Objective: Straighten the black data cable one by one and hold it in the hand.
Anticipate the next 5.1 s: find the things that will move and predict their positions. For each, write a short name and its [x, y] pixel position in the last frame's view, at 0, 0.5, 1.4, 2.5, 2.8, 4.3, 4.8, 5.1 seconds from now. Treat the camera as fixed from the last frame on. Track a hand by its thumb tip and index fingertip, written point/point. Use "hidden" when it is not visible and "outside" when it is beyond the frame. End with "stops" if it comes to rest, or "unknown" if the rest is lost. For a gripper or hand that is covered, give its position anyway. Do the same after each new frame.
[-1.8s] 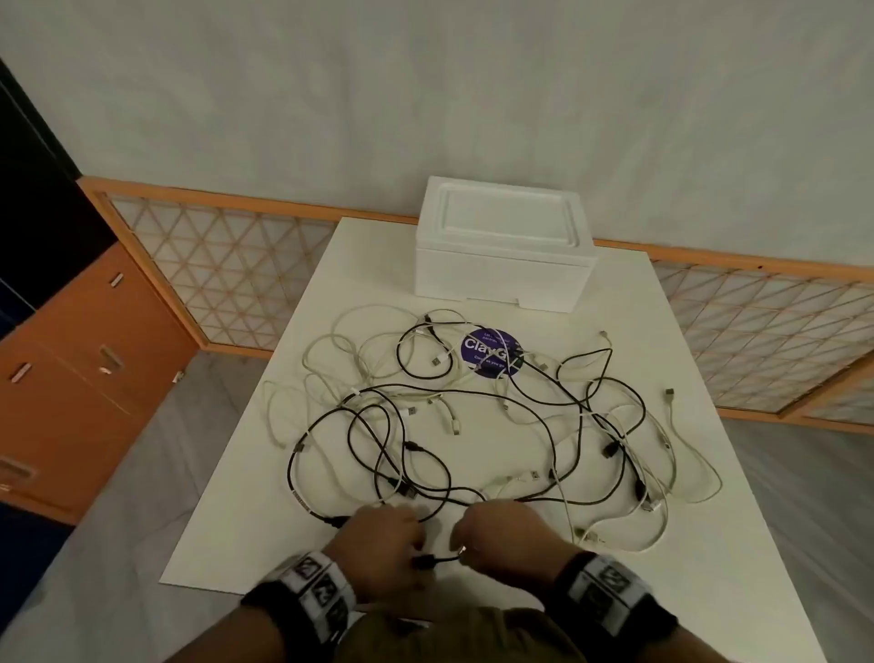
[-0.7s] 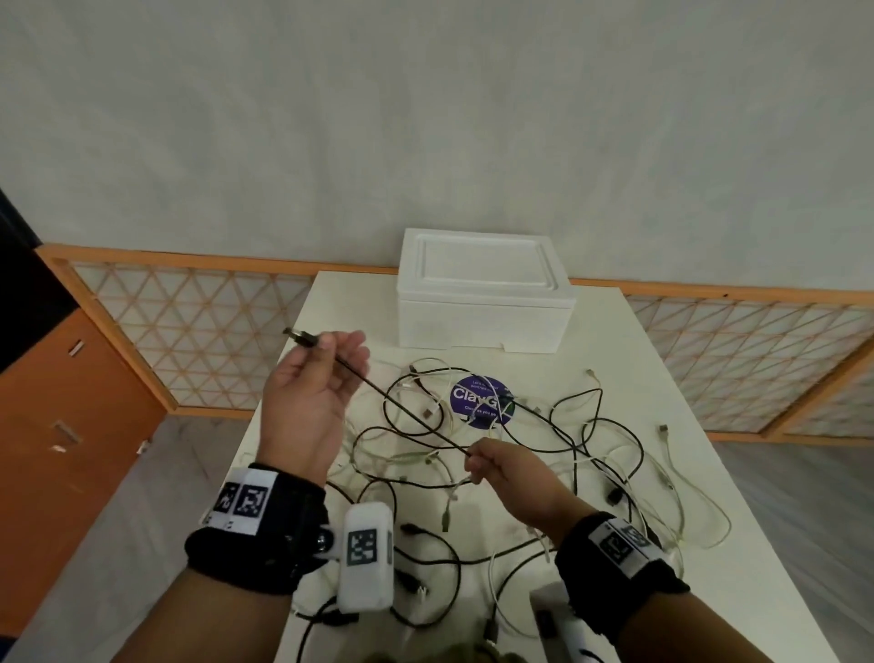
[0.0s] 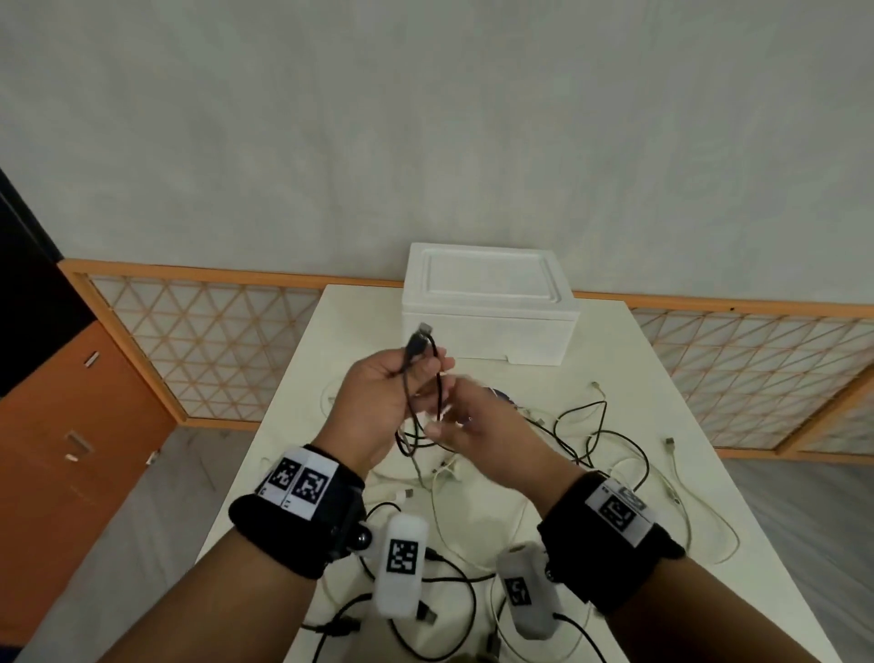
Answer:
bunch of black data cables: [426, 396] [395, 369] [446, 352] [481, 394] [544, 431] [462, 558] [419, 639] [407, 607]
left hand: [434, 362]/[444, 359] [448, 424]/[459, 432] [465, 416]/[476, 426] [390, 434]/[395, 449] [425, 414]/[441, 431] [298, 509]/[301, 515] [342, 572]/[337, 572] [349, 529]/[357, 521]
right hand: [426, 424]/[428, 404] [460, 388]/[448, 397] [533, 338]/[535, 321] [673, 451]/[684, 424] [445, 437]/[442, 404] [628, 505]/[668, 526] [419, 614]/[426, 593] [420, 540]/[423, 528]

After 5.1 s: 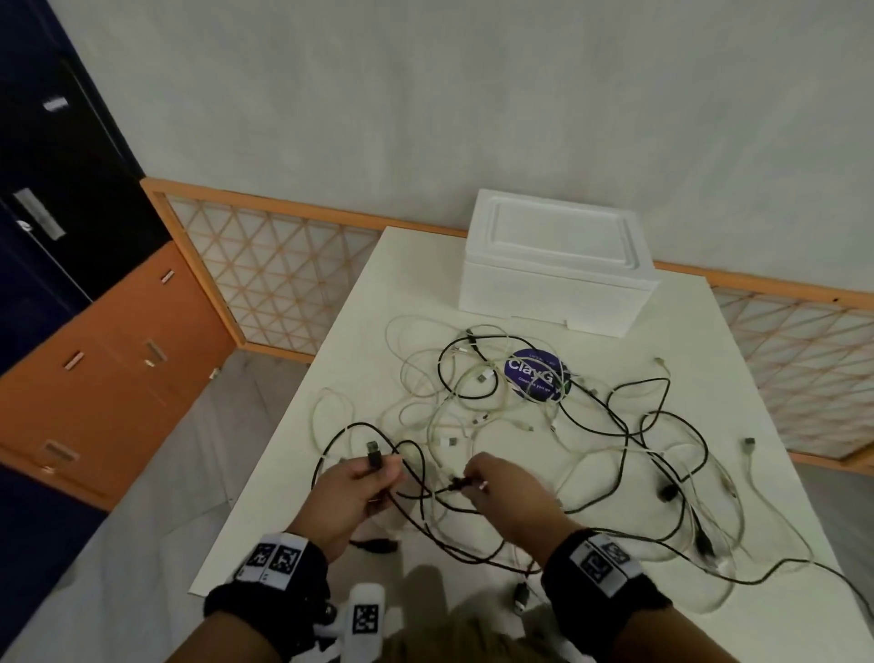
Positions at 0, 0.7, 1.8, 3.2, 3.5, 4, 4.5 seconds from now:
bunch of black data cables: [444, 544] [485, 466] [582, 457] [494, 380] [447, 463] [449, 404] [453, 420]
left hand: [396, 464]/[404, 459] [501, 405]/[512, 428] [451, 464]/[463, 438] [453, 366]/[442, 376] [420, 355]/[420, 368] [455, 370]/[476, 382] [446, 371]/[478, 400]
right hand: [463, 486]/[466, 475] [505, 392]/[487, 359] [663, 282]/[676, 277] [572, 400]/[556, 391] [627, 415]/[617, 411] [443, 423]/[437, 417] [463, 429]/[456, 432]

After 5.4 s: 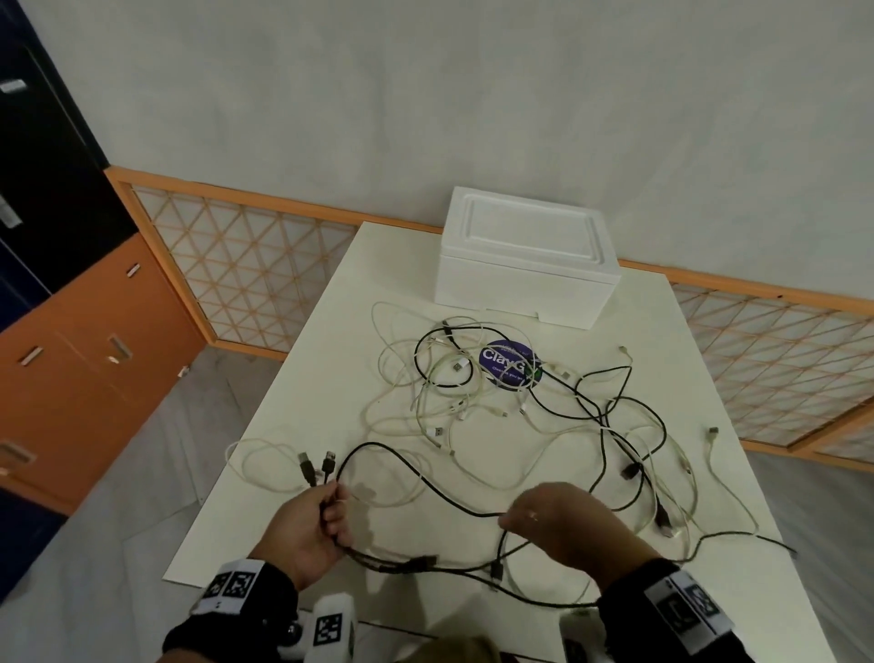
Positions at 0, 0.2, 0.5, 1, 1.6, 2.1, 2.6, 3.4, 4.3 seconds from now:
bunch of black data cables: [410, 563] [400, 570] [395, 548] [425, 451] [442, 474] [482, 426] [498, 409] [514, 398] [491, 371]
left hand: [337, 485]/[343, 495] [335, 495]/[324, 508] [352, 478]/[337, 485] [416, 368]/[436, 383] [449, 407]/[468, 416] [423, 335]/[439, 337] [451, 295]/[474, 326] [466, 315]/[489, 349] [388, 260]/[390, 306]
right hand: [487, 518]/[508, 528] [442, 525]/[442, 496] [488, 428]/[486, 431] [557, 334]/[548, 339] [544, 425]/[542, 423] [580, 543]/[588, 545] [573, 464]/[575, 460] [526, 396]/[516, 392] [561, 409]/[573, 432]

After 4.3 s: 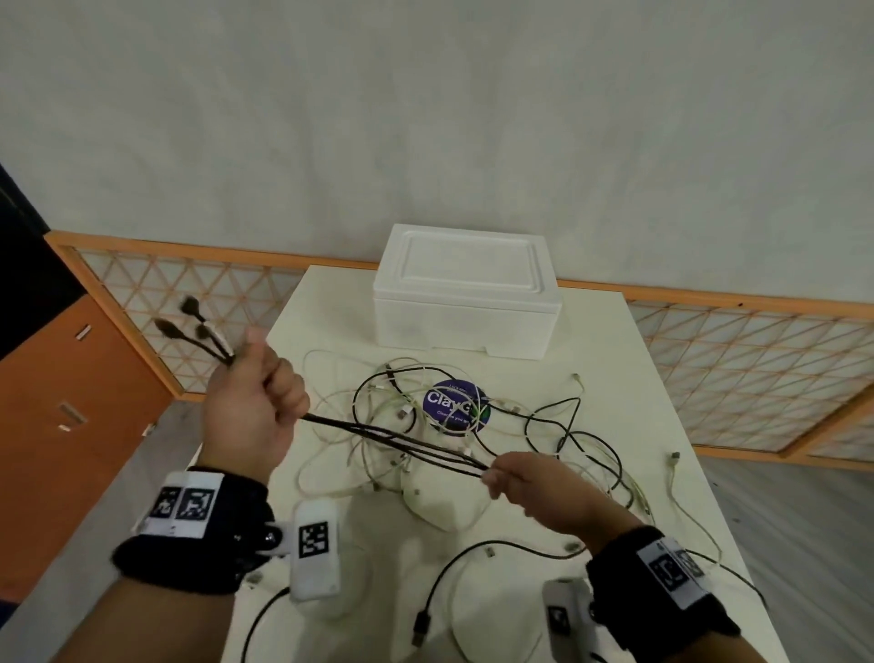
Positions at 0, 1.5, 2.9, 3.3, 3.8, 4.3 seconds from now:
bunch of black data cables: [389, 439] [420, 347] [388, 266] [420, 299] [373, 225] [468, 354]
left hand: [261, 330]/[259, 383] [480, 372]/[462, 402] [364, 242]/[375, 267] [424, 289]/[412, 305] [371, 197]/[369, 215] [454, 350]/[433, 391]
right hand: [479, 470]/[493, 495] [460, 366]/[482, 382] [543, 214]/[544, 216] [483, 305]/[499, 270] [477, 392]/[470, 401] [640, 346]/[639, 312]

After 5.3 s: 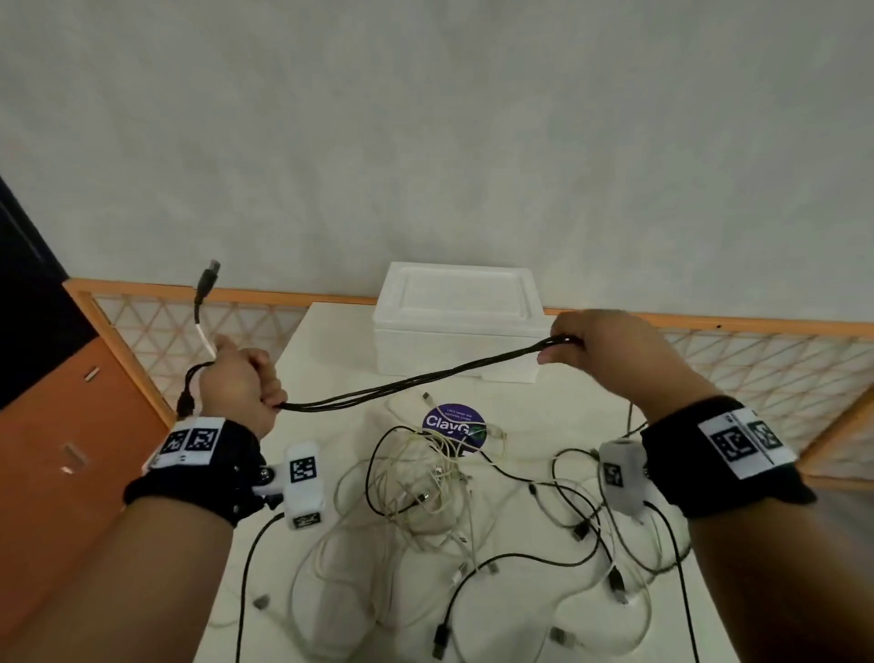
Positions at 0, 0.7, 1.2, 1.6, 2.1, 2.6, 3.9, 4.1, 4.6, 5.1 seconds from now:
bunch of black data cables: [410, 381] [418, 540] [405, 470] [394, 464] [405, 507] [401, 506] [381, 598] [393, 575] [398, 491] [416, 524]
left hand: [214, 335]/[257, 361] [335, 421]/[369, 457] [432, 502]/[433, 465] [407, 455]/[425, 448] [384, 455]/[404, 466] [398, 446]/[423, 463] [323, 484]/[328, 518] [357, 466]/[357, 490] [370, 417]/[374, 448] [387, 429]/[390, 429]
right hand: [539, 351]/[558, 347] [581, 487]/[583, 445] [383, 473]/[392, 480] [389, 490]/[384, 492] [406, 473]/[414, 464] [362, 445]/[375, 426] [474, 480]/[482, 495] [469, 418]/[474, 436] [414, 485]/[418, 486] [477, 429]/[468, 433]

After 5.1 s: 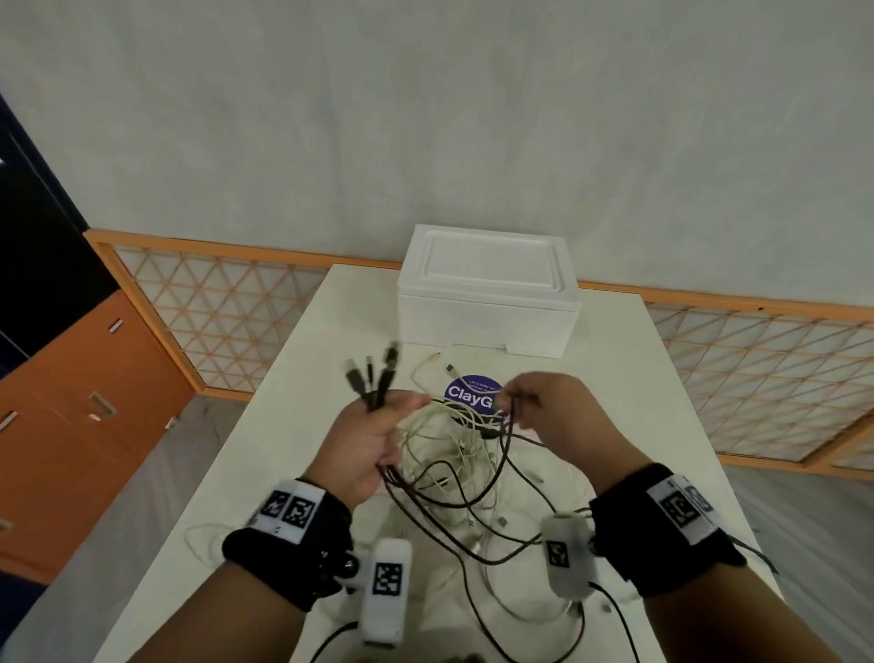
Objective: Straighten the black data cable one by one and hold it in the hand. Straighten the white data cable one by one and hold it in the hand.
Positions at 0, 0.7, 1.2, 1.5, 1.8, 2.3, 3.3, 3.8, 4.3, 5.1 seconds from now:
bunch of black data cables: [444, 499] [437, 429] [450, 384] [475, 442] [469, 464] [462, 473] [413, 488] [413, 496] [406, 517] [290, 642]
left hand: [417, 401]/[420, 401] [451, 336]/[457, 327] [495, 381]/[497, 368] [471, 414]/[465, 411] [479, 397]/[473, 395] [444, 384]/[415, 393] [190, 389]/[212, 418] [373, 404]/[355, 423] [235, 453]/[231, 475] [212, 548]/[210, 575]
right hand: [510, 406]/[500, 410] [483, 413]/[493, 421] [498, 328]/[498, 353] [601, 285]/[580, 298] [562, 304]/[551, 310] [564, 353]/[570, 360] [594, 508]/[602, 506] [409, 533]/[407, 464] [568, 469]/[603, 498] [372, 614]/[375, 606]

